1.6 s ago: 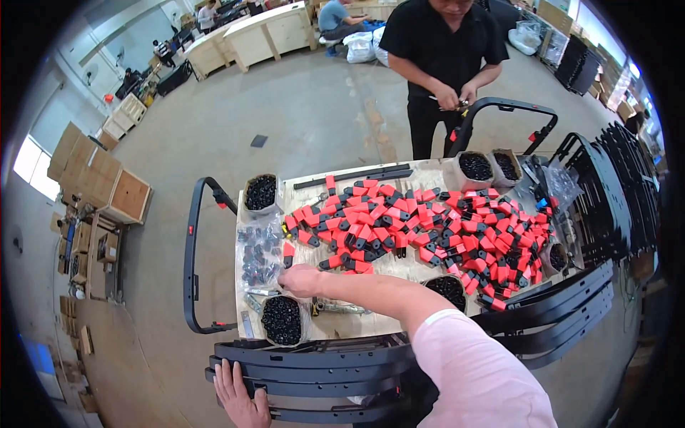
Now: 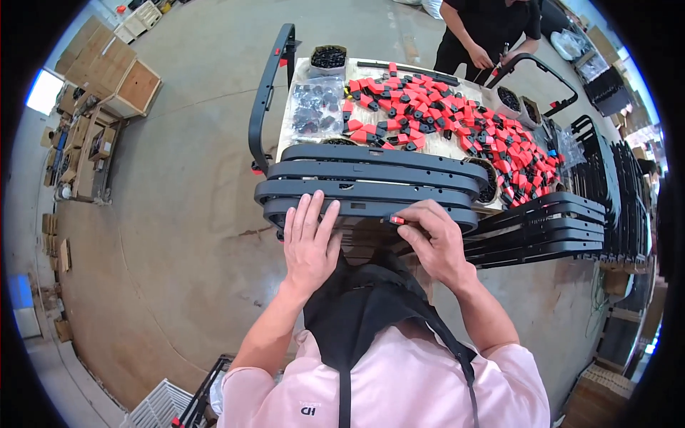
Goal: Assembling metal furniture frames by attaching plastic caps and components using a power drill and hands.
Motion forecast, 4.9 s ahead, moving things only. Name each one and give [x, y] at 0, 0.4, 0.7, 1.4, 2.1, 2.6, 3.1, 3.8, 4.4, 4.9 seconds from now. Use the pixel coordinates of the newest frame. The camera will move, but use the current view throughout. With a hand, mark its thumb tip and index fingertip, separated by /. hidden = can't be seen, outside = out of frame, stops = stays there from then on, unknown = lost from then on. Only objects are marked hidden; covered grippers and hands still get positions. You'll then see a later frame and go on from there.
black U-shaped metal frame: [364, 209] [353, 229] [355, 229] [358, 232] [356, 233] [356, 235] [359, 236] [359, 230] [367, 240] [366, 244]
small red plastic insert: [397, 220] [367, 220] [365, 219] [365, 224] [367, 224] [367, 224] [369, 227] [369, 223] [368, 231] [364, 238]
left hand: [333, 230]/[334, 201] [334, 228]/[333, 212] [336, 215]/[334, 215] [355, 220]/[334, 228] [362, 224]/[339, 236] [363, 226]/[340, 236] [364, 228]/[342, 237] [363, 226]/[343, 235] [359, 233]/[338, 243] [357, 239]/[340, 245]
right hand: [401, 232]/[399, 219] [375, 229]/[373, 217] [373, 228]/[370, 216] [373, 231]/[371, 219] [374, 232]/[371, 220] [374, 232]/[370, 220] [375, 235]/[372, 224] [370, 232]/[375, 225] [367, 228]/[384, 241] [363, 238]/[385, 247]

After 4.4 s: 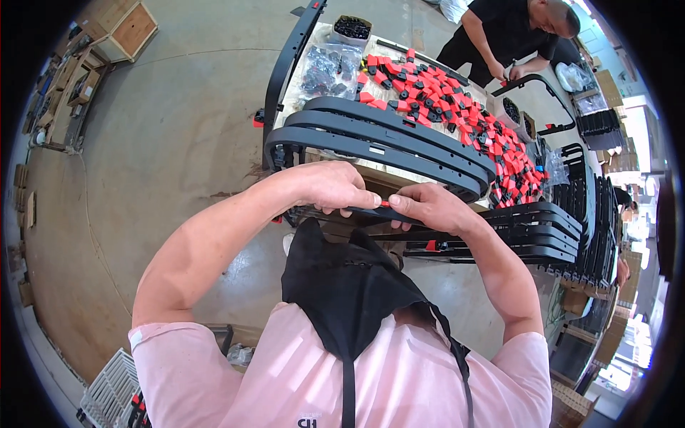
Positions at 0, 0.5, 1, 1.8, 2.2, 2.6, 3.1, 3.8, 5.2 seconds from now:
black U-shaped metal frame: [380, 213] [380, 216] [377, 213] [382, 219] [374, 218] [331, 264] [191, 194] [220, 55] [277, 29]
small red plastic insert: [385, 203] [381, 209] [377, 206] [370, 215] [360, 213] [314, 255] [168, 158] hidden hidden
left hand: [380, 203]/[350, 212] [377, 209]/[350, 214] [375, 208]/[352, 213] [315, 166]/[320, 167] [264, 248]/[268, 244] [291, 263]/[298, 235] [165, 134]/[176, 130] [246, 4]/[245, 10] [316, 4]/[312, 12]
right hand: [388, 199]/[395, 217] [383, 209]/[396, 223] [378, 208]/[394, 222] [447, 236]/[445, 217] [449, 237]/[449, 237] [416, 287]/[421, 288] [251, 267]/[268, 277] [230, 94]/[218, 122] [250, 78]/[269, 71]

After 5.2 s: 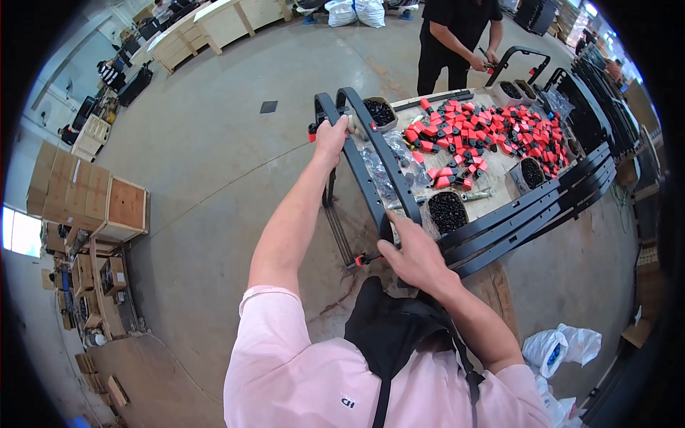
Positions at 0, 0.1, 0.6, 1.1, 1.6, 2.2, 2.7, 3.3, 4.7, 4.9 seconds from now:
black U-shaped metal frame: [514, 238] [514, 238] [514, 238] [521, 239] [511, 229] [506, 231] [498, 233] [495, 236] [518, 222] [518, 222]
red and black plastic latch: hidden hidden hidden hidden hidden [536, 169] [534, 170] [535, 169] [575, 174] [573, 234]
left hand: [347, 115]/[345, 123] [351, 112]/[350, 121] [316, 146]/[313, 144] [480, 276]/[483, 262] [484, 266]/[480, 248] [483, 265]/[478, 251] [483, 264]/[472, 255] [483, 265]/[474, 254] [571, 235]/[575, 207] [569, 248]/[569, 222]
right hand: [386, 238]/[391, 219] [404, 249]/[407, 225] [463, 298]/[458, 287] [521, 273]/[515, 272] [550, 210]/[547, 209] [529, 183]/[530, 181] [527, 183]/[527, 182] [528, 182]/[528, 182] [581, 186]/[578, 174] [579, 239]/[574, 226]

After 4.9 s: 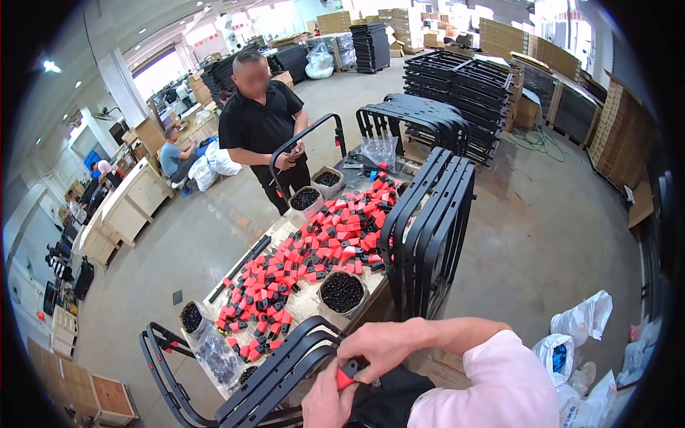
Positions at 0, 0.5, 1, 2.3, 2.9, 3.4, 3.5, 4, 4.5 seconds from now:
red and black plastic latch: [348, 373] [355, 378] [365, 368] [361, 366] [361, 364] [361, 364] [362, 364] [362, 362] [364, 356]
left hand: [354, 389]/[334, 363] [364, 383]/[360, 377] [370, 365]/[365, 362] [364, 365]/[358, 360] [365, 364]/[359, 360] [365, 364]/[360, 359] [366, 363]/[360, 359] [368, 361]/[363, 357] [371, 357]/[366, 354]
right hand: [360, 375]/[346, 363] [369, 333]/[365, 338] [366, 341]/[362, 340] [358, 349]/[356, 349] [358, 350]/[355, 350] [356, 353]/[353, 352] [357, 353]/[354, 351] [359, 351]/[361, 350] [362, 347]/[361, 348]

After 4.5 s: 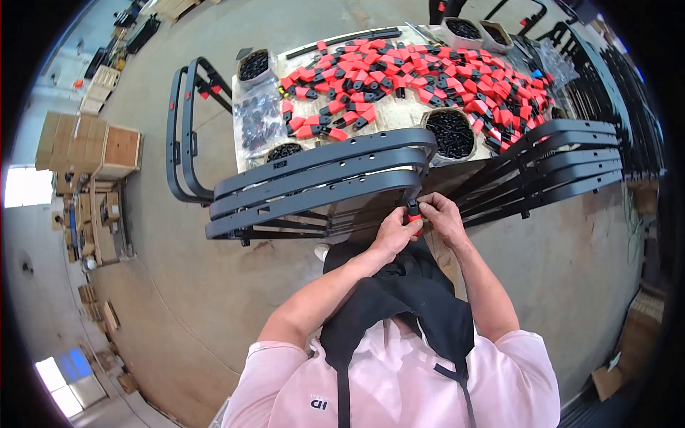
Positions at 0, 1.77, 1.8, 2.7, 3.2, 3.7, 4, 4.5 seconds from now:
red and black plastic latch: [414, 215] [423, 204] [422, 204] [419, 210] [417, 213] [413, 215] stops
left hand: [420, 222]/[416, 214] [296, 185]/[290, 179] [295, 186]/[289, 180] [331, 211]/[336, 202] [365, 213]/[371, 207] [398, 205]/[400, 215] stops
right hand: [421, 205]/[418, 205] [412, 208]/[428, 197] [412, 208]/[428, 198] [410, 213]/[424, 202] [409, 214]/[424, 204] stops

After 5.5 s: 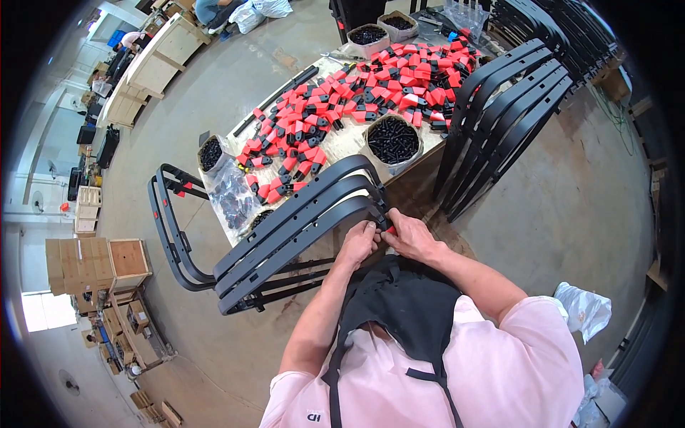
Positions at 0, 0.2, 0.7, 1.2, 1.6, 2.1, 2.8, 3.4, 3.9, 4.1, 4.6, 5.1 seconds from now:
red and black plastic latch: hidden hidden hidden hidden hidden hidden hidden hidden hidden hidden [295, 158] [260, 149]
left hand: [373, 223]/[379, 232] [372, 222]/[379, 232] [374, 224]/[378, 233] [374, 224]/[370, 224] [378, 221]/[380, 228] [377, 217]/[381, 227] [378, 218]/[381, 227] [378, 219]/[377, 221] [360, 244]/[363, 246] [347, 270]/[351, 272] [341, 311]/[343, 310] [309, 297]/[301, 288]
right hand: [387, 234]/[393, 223] [386, 233]/[392, 222] [385, 235]/[393, 223] [384, 232]/[392, 220] [388, 235]/[396, 222] [387, 233]/[395, 220] [384, 232]/[394, 219] [386, 231]/[395, 216] [402, 212]/[404, 201] [375, 144]/[376, 138] [307, 153]/[296, 155] [264, 148]/[262, 140]

